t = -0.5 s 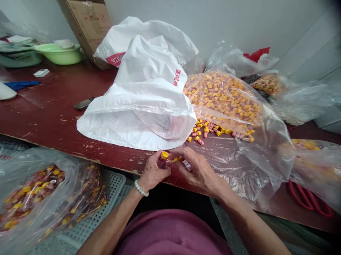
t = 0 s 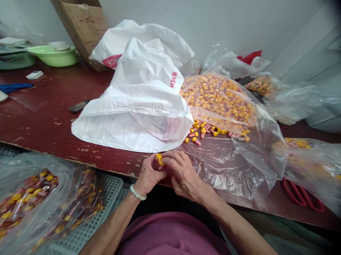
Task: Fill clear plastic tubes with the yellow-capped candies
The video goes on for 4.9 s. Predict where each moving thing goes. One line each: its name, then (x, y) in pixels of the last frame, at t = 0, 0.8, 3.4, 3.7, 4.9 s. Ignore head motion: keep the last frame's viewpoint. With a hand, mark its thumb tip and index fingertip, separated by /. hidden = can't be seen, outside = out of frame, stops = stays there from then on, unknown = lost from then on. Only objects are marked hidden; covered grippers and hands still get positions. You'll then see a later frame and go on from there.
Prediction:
bunch of clear plastic tubes: (158, 162) (167, 161) (151, 171) (141, 166) hidden
yellow-capped candy: (161, 161) (174, 152) hidden hidden hidden
left hand: (166, 171)/(164, 163) (168, 170)/(170, 161) (160, 175)/(157, 170) (150, 174)/(155, 165) unknown
right hand: (174, 175)/(159, 163) (177, 154)/(177, 148) (150, 180)/(142, 163) (147, 182)/(145, 153) (159, 159)/(154, 152)

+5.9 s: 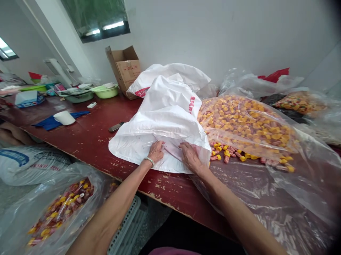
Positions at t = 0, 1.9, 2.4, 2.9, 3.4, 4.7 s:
bunch of clear plastic tubes: hidden (147, 173) (154, 168) (162, 171) (158, 171) (187, 191)
left hand: (161, 153)/(166, 145) (154, 172)/(154, 163) (161, 169)/(157, 163) (163, 171)/(160, 162) (171, 176)/(165, 163) (192, 199)/(195, 187)
right hand: (184, 153)/(178, 148) (179, 152)/(174, 146) (166, 170)/(165, 161) (165, 174)/(164, 165) (190, 168)/(185, 164) (205, 194)/(191, 189)

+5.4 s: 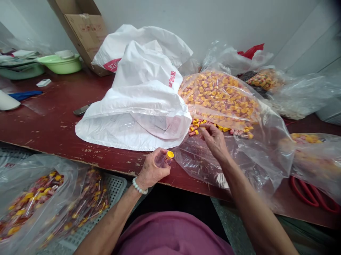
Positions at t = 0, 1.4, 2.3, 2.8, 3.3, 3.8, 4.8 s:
bunch of clear plastic tubes: (165, 159) (169, 161) (166, 158) (169, 159) (179, 159) (174, 164) (94, 176)
left hand: (171, 167)/(170, 156) (170, 170)/(174, 159) (172, 167)/(172, 159) (173, 168)/(174, 158) (182, 170)/(182, 161) (182, 177)/(185, 164) (105, 182)/(107, 170)
right hand: (200, 130)/(198, 127) (189, 152)/(184, 146) (197, 138)/(188, 135) (186, 134)/(183, 129) (183, 160)/(181, 153) (167, 187)/(169, 165) (126, 193)/(123, 162)

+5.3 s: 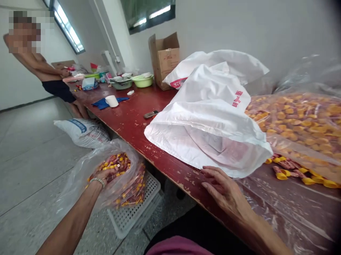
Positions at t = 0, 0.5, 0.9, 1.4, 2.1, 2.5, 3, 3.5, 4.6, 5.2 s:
bunch of clear plastic tubes: hidden hidden hidden hidden (187, 147) (180, 149) (181, 150) (185, 150) (196, 160) (204, 165)
left hand: (119, 168)/(116, 165) (152, 146)/(152, 140) (176, 140)/(177, 136) (181, 148)/(183, 145) (193, 154)/(194, 144) (189, 148)/(188, 143) (190, 148)/(188, 143) (186, 148)/(184, 144) (197, 164)/(197, 151) (216, 174)/(209, 161)
right hand: (206, 182)/(201, 171) (189, 140)/(183, 133) (181, 138)/(179, 134) (190, 139)/(184, 135) (187, 144)/(184, 142) (203, 133)/(205, 127) (197, 143)/(197, 138) (199, 154)/(193, 148) (198, 158)/(200, 154) (294, 175)/(284, 169)

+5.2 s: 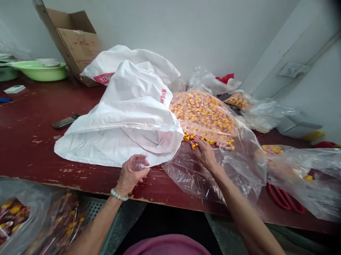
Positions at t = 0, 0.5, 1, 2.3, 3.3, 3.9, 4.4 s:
bunch of clear plastic tubes: (140, 164) (149, 170) (159, 178) (163, 176) (165, 172) (170, 174) (176, 180)
left hand: (150, 168)/(145, 158) (157, 176)/(157, 165) (163, 184)/(167, 171) (169, 185)/(170, 175) (170, 184)/(171, 173) (174, 188)/(174, 176) (173, 191)/(178, 184)
right hand: (195, 145)/(192, 143) (193, 147)/(191, 146) (174, 167)/(172, 163) (175, 175)/(173, 173) (170, 185)/(168, 166) (194, 157)/(189, 151) (185, 157)/(177, 147)

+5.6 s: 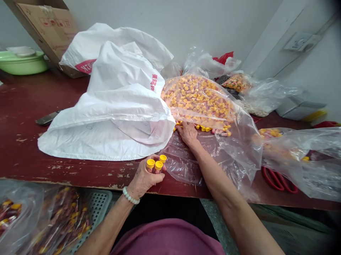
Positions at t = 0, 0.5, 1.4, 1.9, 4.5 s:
bunch of clear plastic tubes: (156, 166) (161, 171) (151, 170) (149, 177) hidden
left hand: (165, 175)/(163, 165) (164, 177)/(168, 165) (162, 185)/(161, 173) (155, 188)/(154, 178) (135, 105)/(134, 104)
right hand: (178, 126)/(181, 124) (172, 163)/(165, 161) (155, 194)/(153, 155) (151, 185)/(143, 169) unknown

